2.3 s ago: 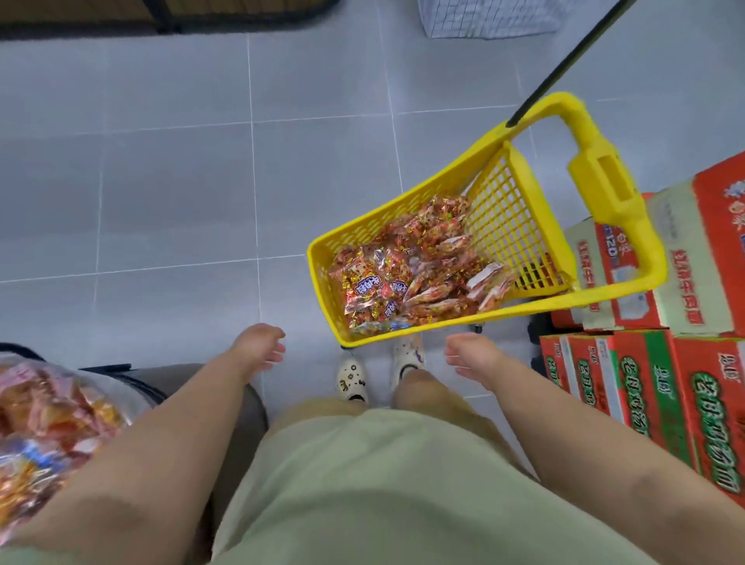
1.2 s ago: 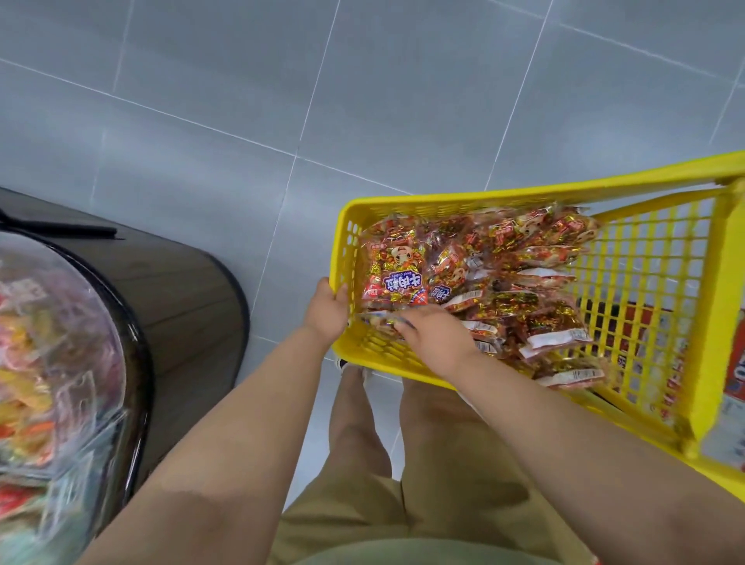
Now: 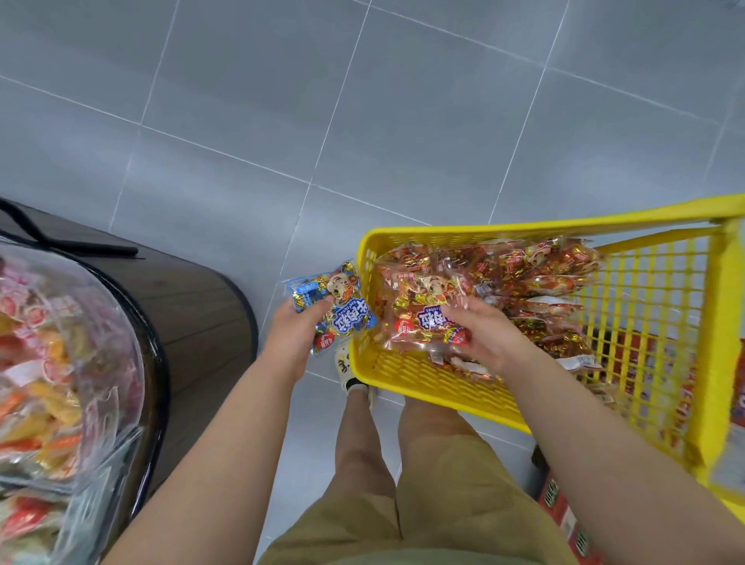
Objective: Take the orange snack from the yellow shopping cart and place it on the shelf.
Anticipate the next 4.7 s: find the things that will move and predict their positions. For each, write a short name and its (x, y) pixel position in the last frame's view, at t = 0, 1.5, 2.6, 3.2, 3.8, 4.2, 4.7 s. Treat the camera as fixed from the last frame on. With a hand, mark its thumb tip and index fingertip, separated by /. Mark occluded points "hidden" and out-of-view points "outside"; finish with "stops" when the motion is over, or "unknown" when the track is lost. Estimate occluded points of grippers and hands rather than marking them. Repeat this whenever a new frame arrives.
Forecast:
blue snack packet: (332, 304) (388, 299) hidden hidden hidden hidden hidden
orange snack packet: (424, 309) (427, 345) outside outside outside outside outside
orange snack packet: (565, 355) (576, 379) outside outside outside outside outside
left hand: (331, 298)/(334, 289) (436, 331)/(428, 315) outside outside outside outside outside
right hand: (436, 308)/(439, 305) (600, 411)/(602, 394) outside unknown

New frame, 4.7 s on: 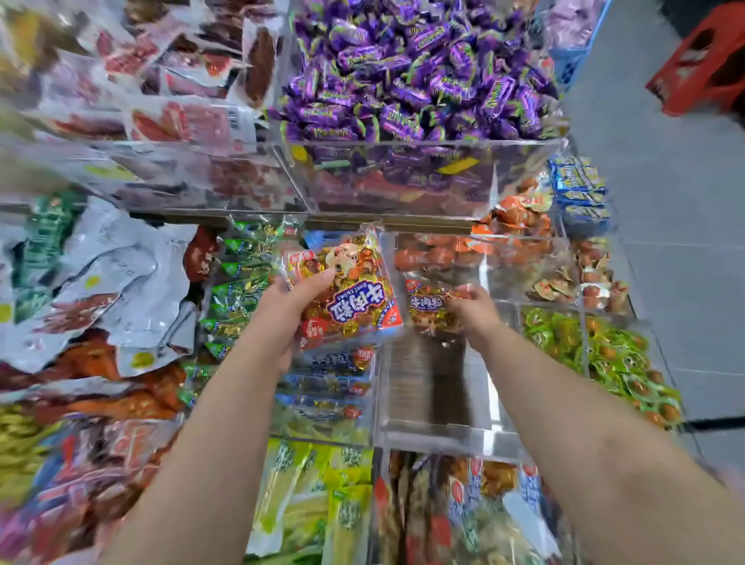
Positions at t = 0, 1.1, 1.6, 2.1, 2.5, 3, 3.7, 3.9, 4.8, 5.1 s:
blue snack packet: hidden hidden (323, 365) (314, 332) (317, 316) (321, 319) (359, 326) (383, 330) (304, 389) (306, 380)
orange snack packet: (343, 292) (346, 335) (463, 354) (437, 309) (427, 311) (434, 298) (439, 291) stops
orange snack packet: (432, 306) (428, 289) (428, 289) (428, 289) hidden hidden hidden hidden hidden hidden
left hand: (337, 274)/(322, 276) (337, 330)/(329, 318) (306, 325)/(280, 321) (292, 289)/(286, 293) (303, 275)/(303, 284) (303, 282)/(296, 297) (346, 322)/(348, 299) (367, 363)/(345, 311) (313, 363)/(333, 322) (315, 367)/(332, 323)
right hand: (447, 307)/(453, 292) (419, 307)/(409, 316) (473, 401)/(485, 348) (453, 317)/(444, 304) (432, 333)/(446, 283) (430, 320)/(448, 304) (421, 323)/(415, 335) (415, 346)/(436, 338) (297, 402)/(291, 378) (303, 408)/(302, 389)

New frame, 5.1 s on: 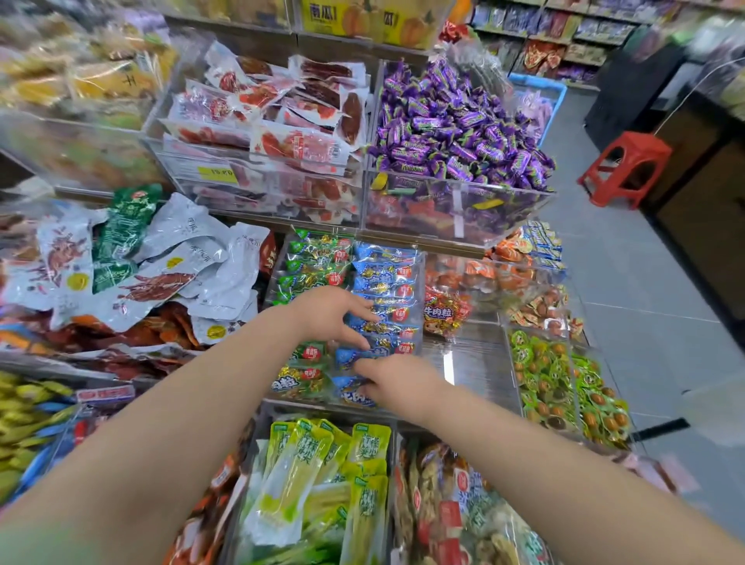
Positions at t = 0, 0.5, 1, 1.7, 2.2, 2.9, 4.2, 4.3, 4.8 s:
blue snack packet: (363, 356) (368, 360) (381, 360) (381, 360) hidden hidden hidden hidden hidden
left hand: (371, 346)/(381, 314) (362, 360)/(384, 303) (394, 392)/(382, 308) (460, 460)/(468, 470) outside outside outside outside outside
right hand: (361, 379)/(356, 365) (367, 385)/(366, 358) (387, 375)/(396, 326) (534, 520)/(530, 504) outside unknown

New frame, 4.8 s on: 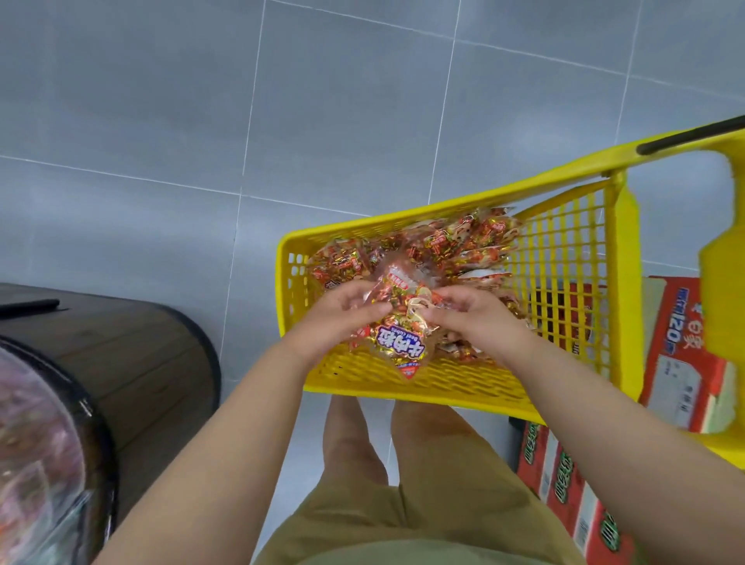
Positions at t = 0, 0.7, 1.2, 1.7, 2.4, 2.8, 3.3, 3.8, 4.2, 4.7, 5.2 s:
orange snack packet: (402, 319) (375, 312) (401, 275) (390, 282) (199, 322) outside outside outside hidden hidden hidden
orange snack packet: hidden (458, 303) (398, 320) (396, 328) (258, 373) outside outside outside outside outside outside
orange snack packet: hidden (485, 260) (485, 260) (473, 262) (371, 257) outside outside outside outside outside outside
left hand: (390, 308)/(389, 293) (366, 320)/(366, 303) (400, 285)/(421, 297) (399, 315)/(390, 294) (251, 369)/(238, 336) outside outside outside unknown
right hand: (418, 310)/(417, 298) (483, 302)/(480, 304) (428, 359)/(420, 351) (485, 262)/(486, 246) (401, 252)/(396, 247) outside outside outside outside outside outside

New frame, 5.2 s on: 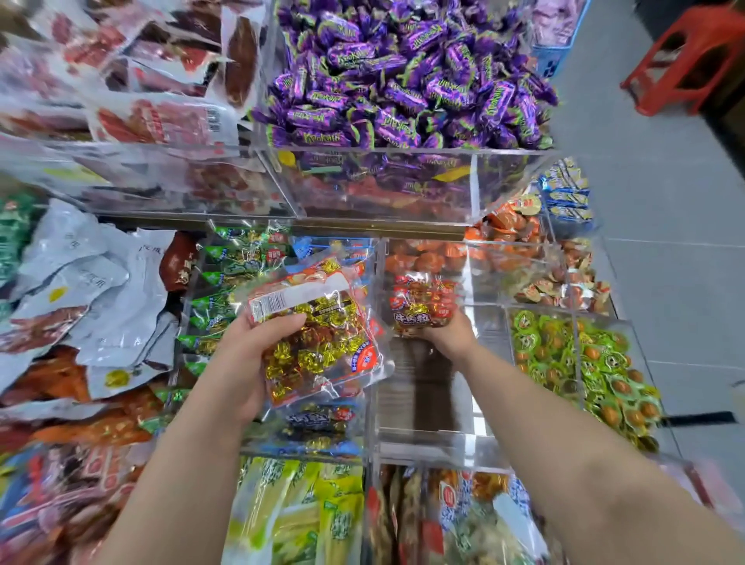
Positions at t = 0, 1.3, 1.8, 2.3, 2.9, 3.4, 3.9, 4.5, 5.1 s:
orange snack packet: (305, 273) (354, 349) (339, 350) (337, 356) (446, 326) (474, 376) (433, 364) (420, 346) (416, 341)
orange snack packet: (318, 334) (452, 352) (425, 346) (424, 329) stops
left hand: (305, 324)/(299, 302) (356, 333)/(343, 317) (340, 332)/(327, 327) (340, 332)/(328, 327) (398, 290)/(375, 266) (388, 324)/(342, 262) stops
right hand: (406, 332)/(422, 307) (513, 370)/(512, 343) (446, 347)/(450, 345) (430, 342)/(477, 309) (461, 348)/(466, 324) (470, 349)/(474, 344) (462, 373)/(458, 346) (412, 368)/(445, 325) (409, 363)/(445, 286)

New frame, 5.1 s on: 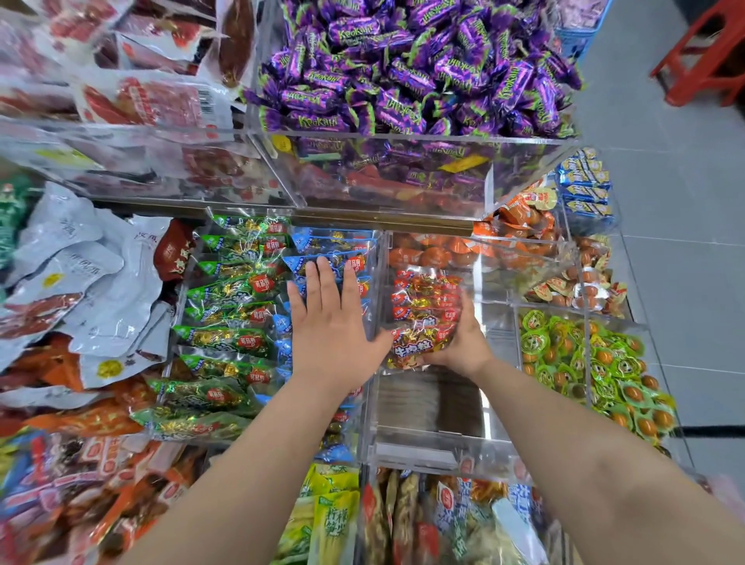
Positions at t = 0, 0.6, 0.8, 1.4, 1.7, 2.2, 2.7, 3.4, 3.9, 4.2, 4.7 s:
left hand: (389, 322)/(342, 257) (387, 320)/(349, 262) (390, 331)/(390, 308) outside outside outside outside outside outside outside outside
right hand: (410, 362)/(452, 283) (450, 367)/(479, 336) (481, 393)/(484, 389) outside outside outside outside outside outside outside outside

